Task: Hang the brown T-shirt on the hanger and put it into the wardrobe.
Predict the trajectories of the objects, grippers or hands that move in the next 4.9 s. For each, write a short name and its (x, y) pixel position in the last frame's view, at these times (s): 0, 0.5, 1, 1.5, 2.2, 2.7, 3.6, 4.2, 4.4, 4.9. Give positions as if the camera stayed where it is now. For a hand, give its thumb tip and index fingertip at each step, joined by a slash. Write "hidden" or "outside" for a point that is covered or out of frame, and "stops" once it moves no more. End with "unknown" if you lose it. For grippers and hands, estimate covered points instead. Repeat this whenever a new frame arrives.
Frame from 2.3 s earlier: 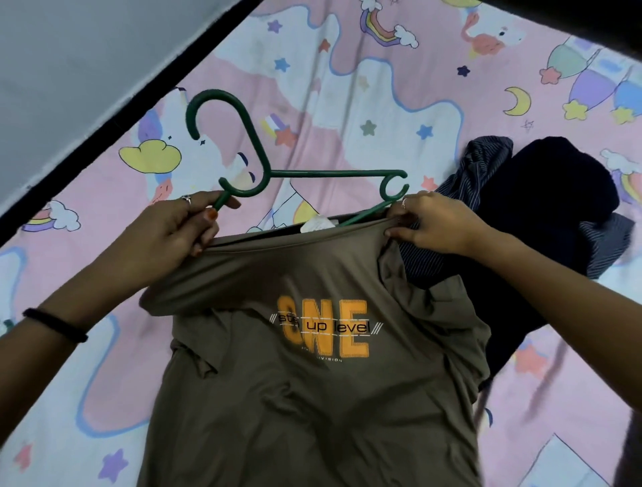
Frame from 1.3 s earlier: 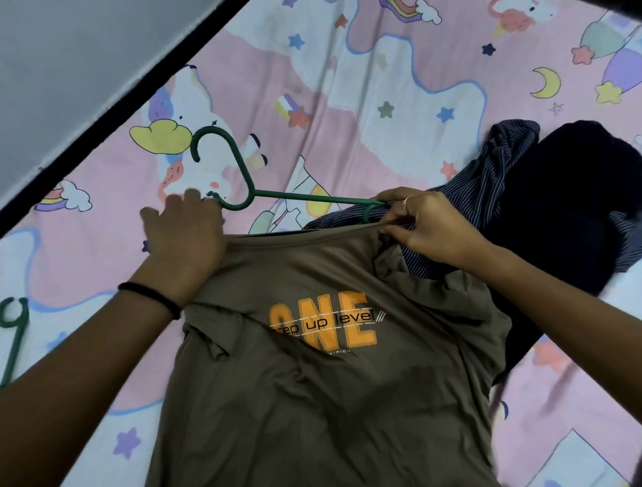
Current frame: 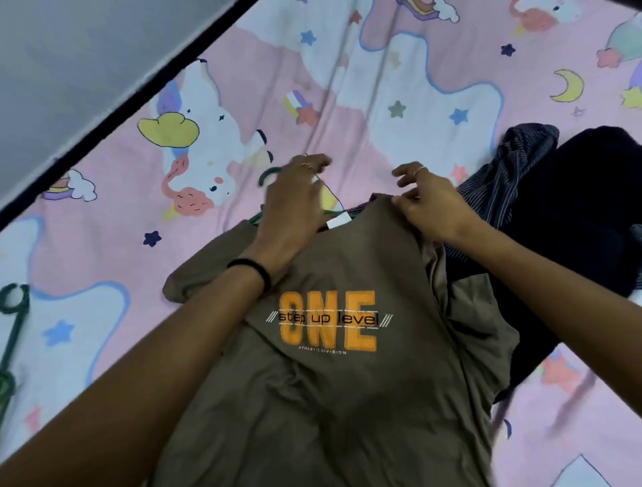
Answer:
green plastic hanger: (269, 181) (293, 204) (345, 154) hidden hidden hidden hidden hidden hidden hidden
left hand: (313, 181)/(326, 159) (298, 199)/(283, 216) (354, 186)/(345, 179) unknown
right hand: (395, 195)/(390, 176) (354, 209)/(340, 198) (399, 191)/(393, 165) unknown

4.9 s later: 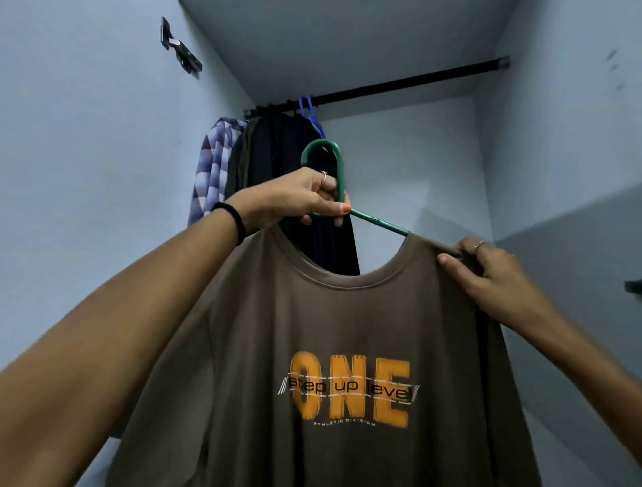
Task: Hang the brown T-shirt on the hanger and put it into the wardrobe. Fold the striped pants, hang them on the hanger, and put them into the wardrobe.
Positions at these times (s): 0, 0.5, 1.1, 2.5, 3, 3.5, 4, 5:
brown T-shirt with orange print: (331, 372) (393, 274) (371, 240) (344, 235) (356, 247) (346, 289) hidden hidden
green plastic hanger: (342, 201) (388, 155) (376, 161) (348, 149) (354, 156) hidden hidden hidden
left hand: (349, 208)/(348, 213) (332, 189)/(320, 190) (331, 145)/(319, 154) (325, 129)/(309, 121) (318, 187)/(299, 162) (190, 308)/(184, 261) unknown
right hand: (437, 258)/(452, 273) (447, 181)/(450, 190) (407, 179)/(414, 179) (352, 228)/(354, 228) (320, 266)/(327, 247) (200, 313)/(202, 271) unknown

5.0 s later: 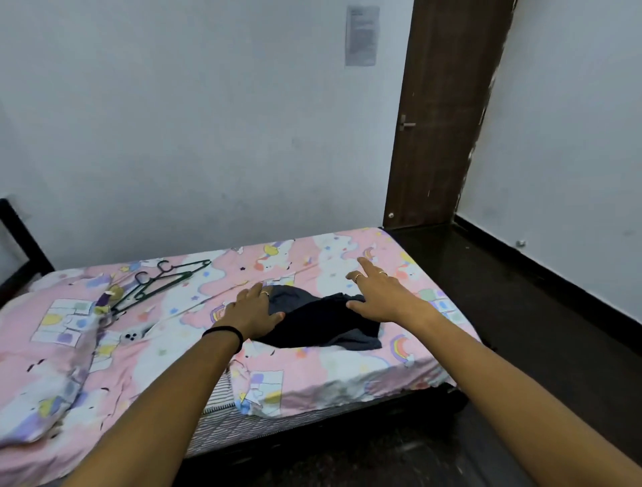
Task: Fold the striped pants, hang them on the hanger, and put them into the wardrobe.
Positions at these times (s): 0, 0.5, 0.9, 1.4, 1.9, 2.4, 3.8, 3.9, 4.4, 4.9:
navy striped pants: (293, 300) (293, 300) (293, 300) (293, 300) (293, 294) (294, 226) (266, 160) (269, 163) (279, 175) (288, 173)
left hand: (283, 313)/(270, 287) (244, 305)/(247, 291) (257, 305)/(259, 301) (245, 308)/(244, 306) (222, 307)/(227, 302) (258, 229)/(266, 217) (261, 31)/(261, 39) (255, 28)/(255, 38) (216, 49)/(218, 56) (227, 53)/(223, 53)
right hand: (348, 302)/(350, 273) (312, 312)/(325, 302) (294, 305)/(303, 301) (269, 303)/(267, 292) (264, 291)/(266, 287) (285, 197)/(278, 187) (252, 152)/(276, 139) (258, 161)/(281, 144) (322, 97)/(332, 106) (329, 70)/(339, 67)

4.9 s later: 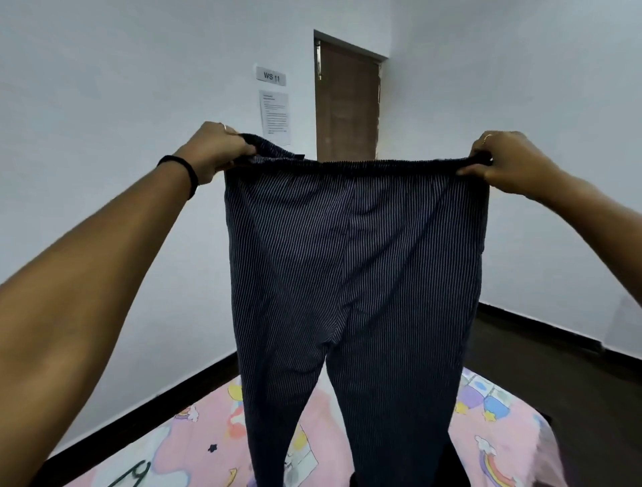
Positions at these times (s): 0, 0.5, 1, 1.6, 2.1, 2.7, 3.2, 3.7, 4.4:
navy striped pants: (351, 306) (381, 271) (372, 285) (353, 278) (344, 283) (365, 282) (365, 257) (367, 280) (343, 287)
left hand: (256, 150)/(250, 150) (250, 88)/(260, 83) (304, 112)/(300, 109) (352, 101)/(342, 104) (355, 86)/(341, 111) (357, 140)/(366, 127) (346, 127)/(364, 94) (353, 165)/(351, 117) (333, 158)/(351, 133)
right hand: (458, 173)/(472, 168) (541, 100)/(518, 102) (431, 113)/(451, 113) (372, 95)/(392, 89) (352, 88)/(375, 79) (403, 59)/(385, 78) (414, 143)/(404, 126) (405, 181)/(392, 148) (393, 176)/(402, 179)

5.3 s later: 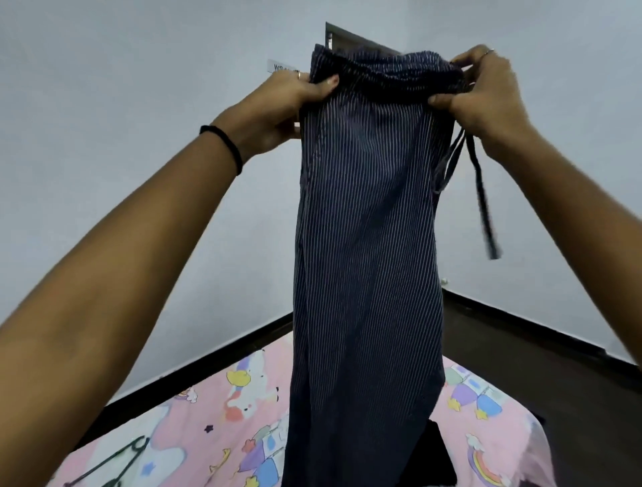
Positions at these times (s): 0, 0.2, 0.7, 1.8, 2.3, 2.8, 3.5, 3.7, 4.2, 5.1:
navy striped pants: (369, 271) (381, 256) (396, 191) (399, 242) (398, 245) (382, 325) (340, 352) (344, 345) (372, 358) (356, 325)
left hand: (341, 87)/(342, 99) (358, 53)/(362, 63) outside (334, 303)/(338, 301) (317, 260)/(317, 258) (374, 214)/(385, 237) (353, 233)/(366, 250) (344, 229)/(357, 245) (343, 272)/(335, 293) (313, 256)/(314, 240)
right hand: (431, 101)/(445, 67) (454, 76)/(477, 45) outside outside outside (402, 200)/(420, 195) (457, 352)/(408, 353) (419, 323)/(401, 321) (435, 273)/(429, 276) (416, 285)/(406, 280)

